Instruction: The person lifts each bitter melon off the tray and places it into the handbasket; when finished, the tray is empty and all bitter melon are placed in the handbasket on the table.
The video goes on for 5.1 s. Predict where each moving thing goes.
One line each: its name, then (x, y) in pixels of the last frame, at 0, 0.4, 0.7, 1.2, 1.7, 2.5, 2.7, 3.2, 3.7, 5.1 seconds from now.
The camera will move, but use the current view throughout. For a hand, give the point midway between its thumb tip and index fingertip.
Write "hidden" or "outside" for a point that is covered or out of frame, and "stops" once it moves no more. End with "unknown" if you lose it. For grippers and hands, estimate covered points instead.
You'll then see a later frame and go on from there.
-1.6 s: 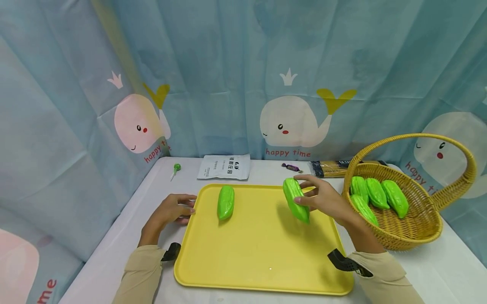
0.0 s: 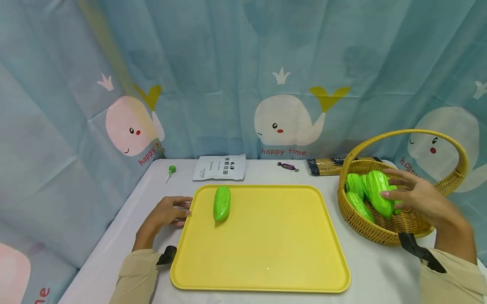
green bitter melon: (380, 193) (379, 201) (379, 205) (377, 209) stops
right hand: (380, 181) (377, 187) (376, 191) (375, 193) (371, 181) (316, 185) (300, 192) (271, 205) (239, 200) (214, 195)

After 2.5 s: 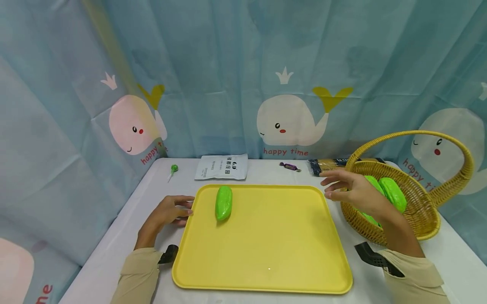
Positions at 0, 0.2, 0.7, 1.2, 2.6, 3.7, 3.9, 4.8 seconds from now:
green bitter melon: (224, 203) (224, 203) (224, 203) (224, 203) (224, 206) (289, 203) (302, 203) (358, 199)
right hand: (319, 185) (302, 193) (273, 205) (241, 200) (216, 194) (281, 192) (295, 190) (354, 185)

